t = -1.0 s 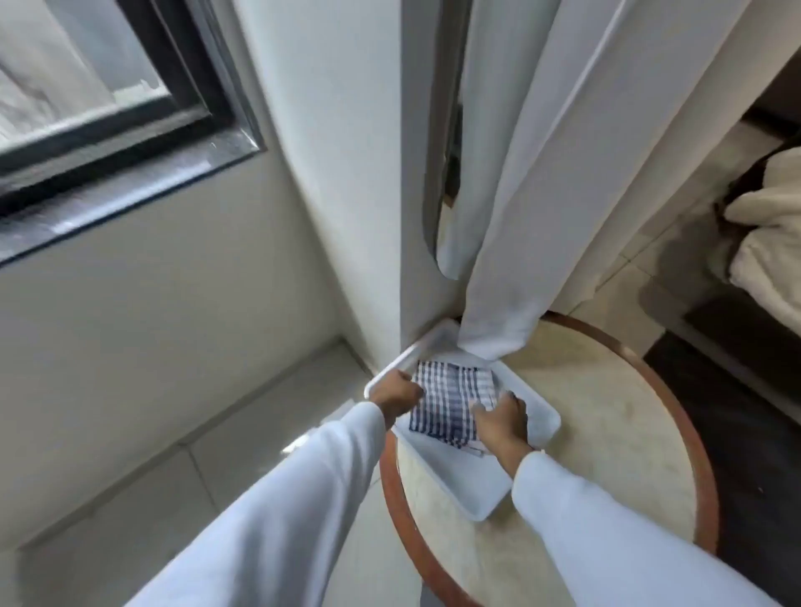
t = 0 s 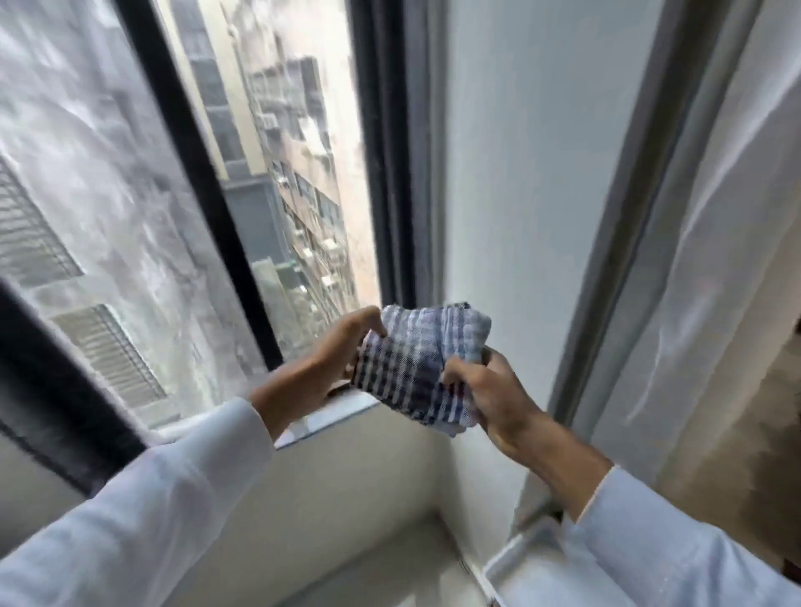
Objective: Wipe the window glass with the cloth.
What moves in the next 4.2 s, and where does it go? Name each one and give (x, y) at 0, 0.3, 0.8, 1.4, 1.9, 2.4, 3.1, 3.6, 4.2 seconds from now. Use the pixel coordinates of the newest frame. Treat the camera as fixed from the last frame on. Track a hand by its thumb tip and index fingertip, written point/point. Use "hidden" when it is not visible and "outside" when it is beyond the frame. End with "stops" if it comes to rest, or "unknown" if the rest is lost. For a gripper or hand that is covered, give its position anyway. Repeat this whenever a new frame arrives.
checkered cloth: (422, 363) (267, 144) (100, 61) outside (51, 114) (94, 140) outside (276, 24) (267, 146)
left hand: (381, 335)/(391, 344) (190, 88)/(216, 117) outside outside outside outside (200, 114)/outside (182, 65)/outside (180, 81)/outside
right hand: (442, 375)/(440, 373) (283, 148)/(270, 112) (66, 77)/(73, 27) (9, 96)/outside (40, 148)/(29, 120) (102, 168)/(88, 148) (224, 13)/outside (263, 44)/(281, 19) (261, 174)/(236, 131)

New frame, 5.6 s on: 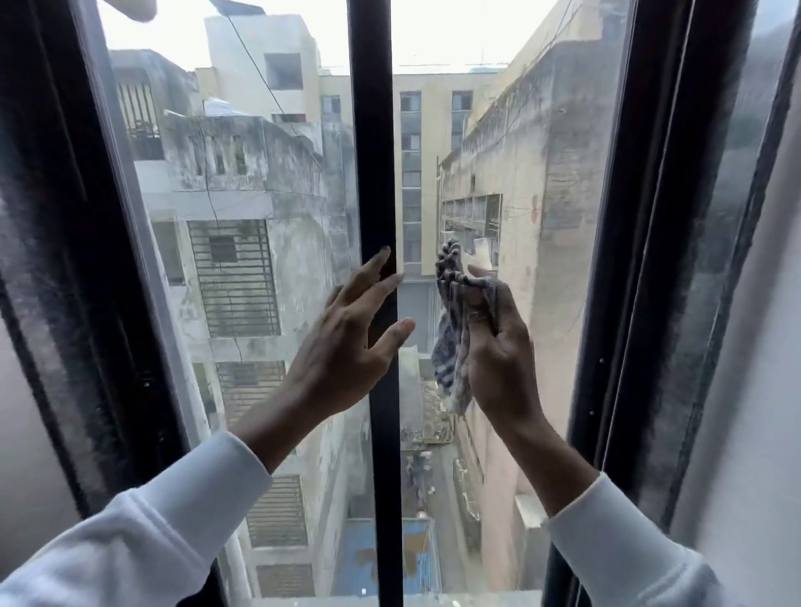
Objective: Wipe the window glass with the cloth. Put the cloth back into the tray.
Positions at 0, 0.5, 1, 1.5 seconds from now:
checkered cloth: (458, 323) outside outside outside
left hand: (408, 321)/(399, 266) (510, 566)/(517, 595) outside outside
right hand: (470, 293)/(463, 274) outside outside outside

